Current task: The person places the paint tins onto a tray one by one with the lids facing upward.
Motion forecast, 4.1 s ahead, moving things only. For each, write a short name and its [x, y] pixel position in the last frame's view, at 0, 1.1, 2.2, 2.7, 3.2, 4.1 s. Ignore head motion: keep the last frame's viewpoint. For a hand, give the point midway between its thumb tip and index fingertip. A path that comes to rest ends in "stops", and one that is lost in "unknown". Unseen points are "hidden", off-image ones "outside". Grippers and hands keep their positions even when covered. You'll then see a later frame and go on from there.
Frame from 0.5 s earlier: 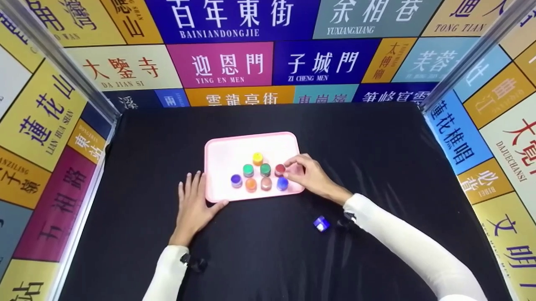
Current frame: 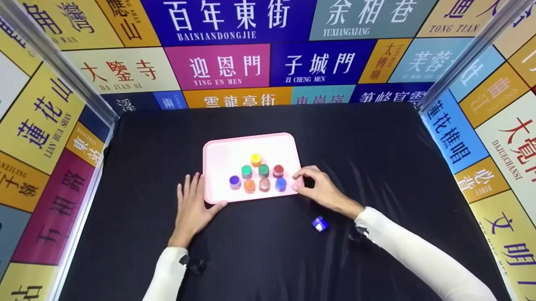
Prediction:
dark blue paint tin: [320, 224] [320, 224] [319, 223] [322, 226] [321, 228] [320, 201]
right hand: [299, 179] [315, 201] [322, 216] [326, 221] [323, 227] [323, 200]

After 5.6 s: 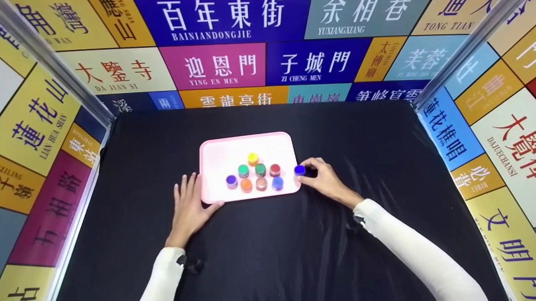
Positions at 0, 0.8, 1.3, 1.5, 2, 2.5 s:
dark blue paint tin: [299, 172] [290, 164] [282, 159] [281, 156] [273, 155] hidden
right hand: [304, 170] [293, 162] [286, 157] [284, 155] [276, 152] unknown

